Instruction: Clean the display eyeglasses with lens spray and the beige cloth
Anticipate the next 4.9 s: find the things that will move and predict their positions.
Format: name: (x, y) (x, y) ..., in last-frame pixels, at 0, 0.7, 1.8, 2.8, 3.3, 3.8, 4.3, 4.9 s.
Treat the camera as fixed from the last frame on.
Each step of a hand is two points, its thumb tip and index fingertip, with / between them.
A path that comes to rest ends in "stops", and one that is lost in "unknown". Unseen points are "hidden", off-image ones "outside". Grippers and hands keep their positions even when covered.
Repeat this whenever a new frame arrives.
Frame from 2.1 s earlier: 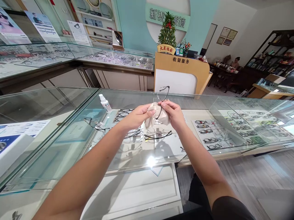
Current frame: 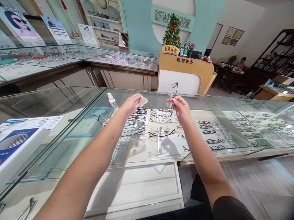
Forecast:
black-framed eyeglasses: (172, 100) (158, 102) (154, 51) (156, 45) (155, 48) (155, 52) (158, 51) (162, 52)
beige cleaning cloth: (142, 101) (135, 101) stops
left hand: (142, 94)/(140, 96) (162, 109)/(156, 92) (147, 61)/(117, 27) (150, 58)/(122, 32) (152, 59)/(125, 36) (156, 59)/(130, 43) (153, 59)/(131, 38) (154, 59)/(138, 44)
right hand: (173, 99)/(173, 103) (167, 105)/(166, 110) (168, 73)/(185, 54) (172, 58)/(185, 38) (171, 63)/(182, 49) (172, 65)/(178, 54) (176, 65)/(180, 46) (179, 61)/(185, 38)

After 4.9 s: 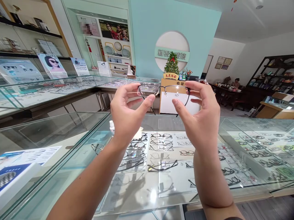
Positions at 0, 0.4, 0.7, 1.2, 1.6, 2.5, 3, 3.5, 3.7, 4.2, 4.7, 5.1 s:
black-framed eyeglasses: (162, 92) (159, 91) (158, 92) (157, 92) (157, 92) (156, 88) (156, 88) (157, 90) (157, 90) (157, 90) (158, 98) (158, 99)
left hand: (155, 97)/(142, 86) (154, 96)/(136, 85) (155, 99)/(136, 87) (153, 99)/(135, 84) (154, 102)/(135, 84) (151, 100)/(132, 81) (148, 96)/(133, 80) (150, 98)/(136, 80) (150, 98)/(137, 80) (155, 102)/(140, 82) (164, 111)/(154, 89) (163, 111)/(154, 87)
right hand: (178, 100)/(181, 83) (173, 100)/(179, 84) (171, 100)/(177, 86) (169, 99)/(174, 89) (169, 100)/(173, 89) (170, 98)/(175, 81) (178, 93)/(175, 84) (181, 92)/(174, 86) (181, 91)/(173, 85) (178, 93)/(172, 89) (170, 102)/(168, 107) (169, 102)/(168, 108)

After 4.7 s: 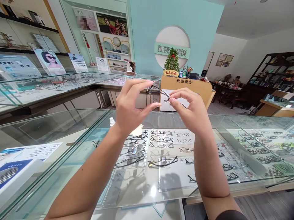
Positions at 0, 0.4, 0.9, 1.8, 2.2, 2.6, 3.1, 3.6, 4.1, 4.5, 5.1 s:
black-framed eyeglasses: (158, 94) (159, 96) (161, 98) (159, 92) (165, 106) (162, 147) (165, 152) (164, 155) stops
clear-framed eyeglasses: (161, 144) (161, 144) (161, 144) (161, 144) (161, 144) (161, 144) (161, 144) (161, 144) (161, 144) (173, 144) (176, 125)
left hand: (165, 107)/(155, 85) (164, 107)/(155, 84) (163, 107)/(155, 82) (165, 97)/(161, 105) (164, 109)/(161, 114) (160, 144)/(161, 147) (161, 151)/(161, 153) (160, 152)/(161, 155) (160, 144)/(161, 145) (159, 145)/(162, 146) (168, 121)/(164, 122)
right hand: (171, 99)/(169, 104) (170, 99)/(169, 104) (166, 99)/(168, 106) (159, 98)/(157, 101) (173, 102)/(182, 112) (184, 116)/(193, 124) (181, 117)/(191, 124) (181, 118)/(190, 124) (181, 119)/(190, 125) (181, 117)/(192, 123) (179, 120)/(184, 118)

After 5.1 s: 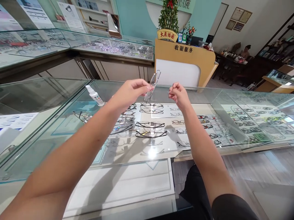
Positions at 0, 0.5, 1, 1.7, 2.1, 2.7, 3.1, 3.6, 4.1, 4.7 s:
clear-framed eyeglasses: (153, 86) (138, 94) (137, 94) (138, 93) (138, 94) (137, 90) (138, 91) (136, 93) (143, 95) (147, 93)
left hand: (153, 89)/(149, 92) (146, 96)/(145, 99) (150, 101)/(147, 101) (148, 98)/(146, 100) (147, 96)/(145, 99) (143, 95)/(142, 98) (144, 96)/(143, 99) (148, 100)/(140, 103) (100, 84)/(92, 79) unknown
right hand: (168, 90)/(174, 89) (148, 97)/(157, 98) (145, 100)/(157, 99) (144, 103)/(153, 101) (150, 101)/(155, 100) (171, 89)/(169, 88) (147, 101)/(147, 98) (141, 106)/(141, 105) (147, 102)/(147, 102) (150, 99)/(150, 102)

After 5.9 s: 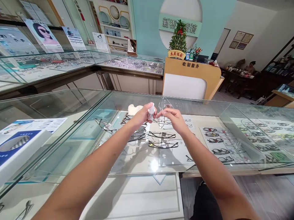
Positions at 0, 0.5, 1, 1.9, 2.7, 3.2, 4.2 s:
beige cleaning cloth: (134, 109) (134, 109) (134, 109) (134, 109) (134, 109) (136, 112) (145, 110)
small white lens spray bottle: (151, 112) (151, 112) (156, 117) hidden (115, 105) stops
left hand: (155, 102)/(155, 115) (155, 102)/(155, 115) (160, 111)/(158, 120) unknown
right hand: (161, 112)/(158, 118) (161, 112)/(158, 119) (166, 107)/(162, 113) stops

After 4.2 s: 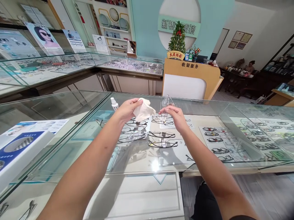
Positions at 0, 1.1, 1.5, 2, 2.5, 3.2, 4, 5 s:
clear-framed eyeglasses: (165, 106) (163, 106) (166, 106) (168, 104) (160, 111) stops
beige cleaning cloth: (144, 110) (151, 121) (154, 121) (155, 117) (156, 109) (158, 108) (158, 109) (155, 109)
left hand: (145, 101)/(143, 103) (158, 116)/(157, 112) (157, 119)/(156, 121) (154, 106)/(150, 112) (154, 105)/(149, 109) (161, 108)/(160, 109) (162, 110)/(159, 108) (160, 112)/(160, 108)
right hand: (164, 108)/(161, 113) (164, 110)/(161, 116) (166, 108)/(161, 113) (168, 108)/(163, 113) (157, 114)/(156, 122) stops

